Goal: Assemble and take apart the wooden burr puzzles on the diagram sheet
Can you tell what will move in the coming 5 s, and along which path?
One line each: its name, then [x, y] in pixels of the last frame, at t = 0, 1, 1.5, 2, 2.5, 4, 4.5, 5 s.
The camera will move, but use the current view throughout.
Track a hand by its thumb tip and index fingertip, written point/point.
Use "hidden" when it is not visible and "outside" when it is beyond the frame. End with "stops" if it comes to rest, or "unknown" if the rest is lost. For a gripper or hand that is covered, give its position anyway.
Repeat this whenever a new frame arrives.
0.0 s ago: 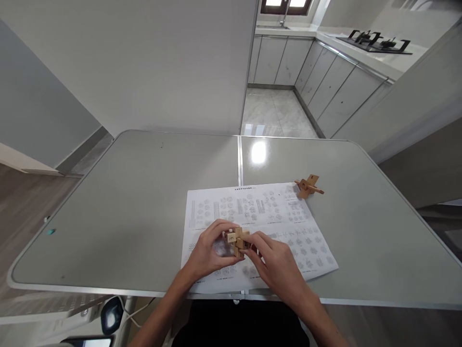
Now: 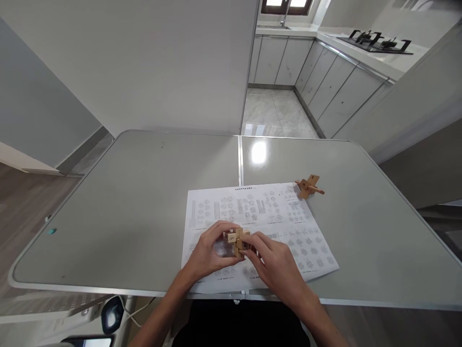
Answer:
light wooden burr puzzle: [238, 241] [243, 240] [313, 211] [318, 210] stops
left hand: [244, 258]/[240, 231] [244, 267]/[240, 228] [235, 247]/[240, 229] [219, 243]/[221, 231] [208, 231]/[208, 221] [192, 220]/[187, 210] stops
right hand: [248, 246]/[242, 244] [253, 238]/[253, 256] [311, 215]/[313, 221] [316, 212]/[317, 214] [310, 222]/[308, 225] [284, 246]/[283, 249] stops

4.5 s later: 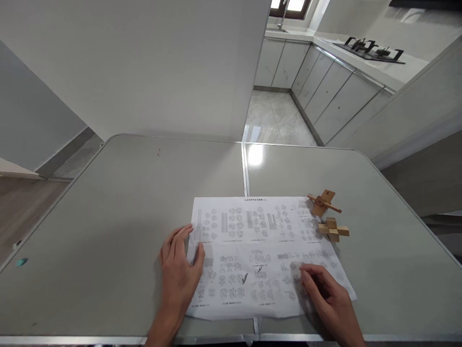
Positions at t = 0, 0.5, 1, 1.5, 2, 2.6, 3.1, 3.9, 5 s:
brown notched wooden slat: [323, 202] [323, 202] [323, 202] [323, 202] [322, 199] [319, 200] [263, 224] [260, 218] [262, 220]
brown notched wooden slat: [323, 202] [323, 202] [323, 202] [323, 202] [322, 199] [315, 198] [260, 222] [256, 218] [257, 219]
brown slotted wooden slat: [323, 202] [323, 202] [323, 202] [323, 202] [324, 197] [318, 200] [264, 222] [260, 222] [260, 225]
left hand: [198, 244]/[193, 229] [200, 241]/[193, 226] [198, 239]/[189, 226] [197, 239]/[189, 227] [197, 240]/[191, 228] [197, 241]/[191, 229] [244, 238]/[236, 214] [258, 236]/[255, 204] [261, 241]/[259, 206]
right hand: [302, 273]/[300, 274] [304, 271]/[298, 274] [363, 237]/[357, 236] [332, 201]/[337, 201] [330, 200]/[328, 207] [336, 205]/[325, 198] [279, 218]/[272, 216] [275, 221]/[271, 220] [269, 225]/[263, 223]

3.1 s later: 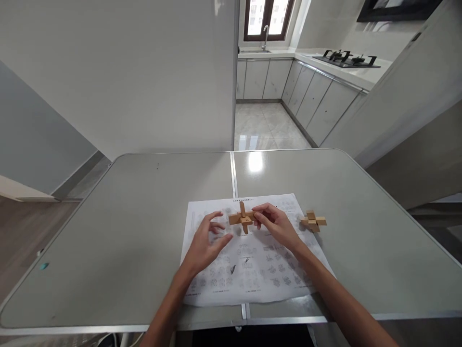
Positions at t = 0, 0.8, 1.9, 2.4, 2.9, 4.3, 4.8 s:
left hand: [229, 234]/[223, 214] [242, 231]/[240, 204] [244, 236]/[242, 205] [243, 234]/[238, 204] [246, 236]/[234, 198] [252, 246]/[241, 204] [251, 239]/[247, 214]
right hand: [257, 213]/[254, 213] [254, 217]/[254, 217] [252, 221]/[247, 220] [249, 223]/[247, 222] [258, 212]/[254, 217] [253, 216]/[258, 229] [255, 215]/[258, 228]

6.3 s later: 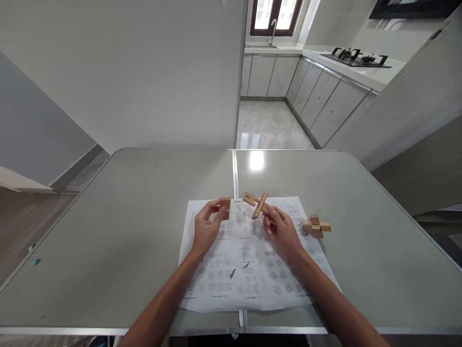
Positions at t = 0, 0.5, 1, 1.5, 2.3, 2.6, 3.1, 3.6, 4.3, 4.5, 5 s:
brown notched wooden slat: [224, 207] [210, 203] [206, 204] [205, 204] [202, 209] stops
brown notched wooden slat: [256, 203] [256, 204] [252, 208] [250, 209] [246, 220] stops
brown slotted wooden slat: [260, 205] [259, 207] [255, 211] [254, 211] [247, 223] [250, 226] [261, 229] [262, 230] [265, 227] stops
left hand: [226, 208]/[226, 206] [211, 203]/[212, 200] [206, 203]/[207, 202] [204, 203]/[204, 201] [235, 214]/[234, 224] [237, 216]/[238, 226] stops
right hand: [269, 206]/[268, 219] [269, 206]/[269, 221] [266, 210]/[267, 224] [265, 210]/[266, 225] [258, 221]/[248, 216] [259, 228]/[245, 218] [264, 226]/[257, 220] [266, 221]/[259, 221] [267, 217]/[260, 218] stops

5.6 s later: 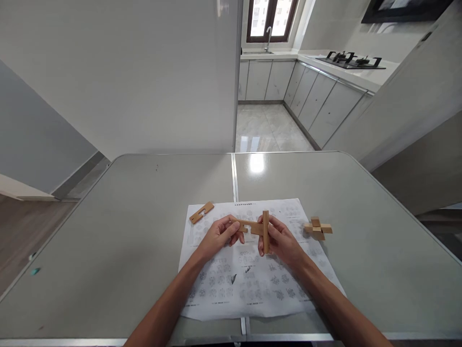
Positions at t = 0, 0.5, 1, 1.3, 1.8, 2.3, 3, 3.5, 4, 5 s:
brown notched wooden slat: [248, 227] [250, 224] [248, 223] [252, 228] [254, 230] [236, 211] [209, 220] stops
brown slotted wooden slat: [266, 232] [266, 227] [265, 227] [272, 229] [281, 223] [267, 219] [253, 224] [248, 235] [247, 239] [212, 230]
left hand: [241, 223]/[239, 232] [239, 221]/[236, 230] [239, 220]/[237, 228] [244, 226]/[242, 233] [248, 234]/[240, 240] [235, 217]/[229, 227] [205, 223]/[200, 237] [205, 221]/[191, 239] [247, 246]/[245, 233] [214, 232]/[209, 226]
right hand: [267, 223]/[258, 225] [268, 217]/[257, 218] [265, 218]/[256, 220] [271, 222]/[262, 226] [281, 216]/[270, 220] [269, 211]/[258, 211] [257, 221]/[249, 220] [253, 226]/[249, 230] [250, 231]/[247, 233] [251, 229]/[249, 228]

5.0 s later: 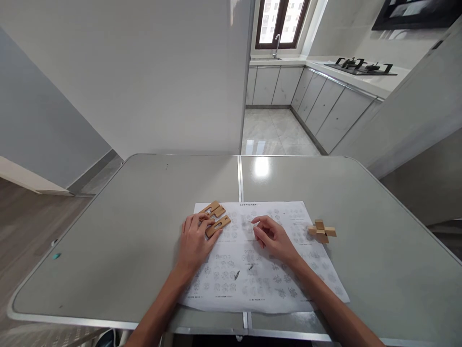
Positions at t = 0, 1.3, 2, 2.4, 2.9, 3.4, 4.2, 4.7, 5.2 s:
light wooden burr puzzle: [322, 231] [322, 231] [319, 231] [270, 258] [256, 262] [255, 260] [249, 245] [249, 251] [254, 255]
left hand: [219, 229]/[215, 223] [212, 221]/[211, 206] [240, 253]/[246, 244] [274, 284]/[265, 238] [261, 273]/[261, 249] [258, 259]/[262, 251] [240, 245]/[251, 233] [252, 259]/[250, 236] [260, 271]/[252, 240]
right hand: [256, 227]/[253, 226] [334, 236]/[334, 232] [328, 234]/[328, 235] [285, 260]/[281, 258] [270, 265]/[268, 266] [268, 265]/[263, 258] [253, 261]/[250, 256] [259, 262]/[252, 258] [261, 267]/[256, 269]

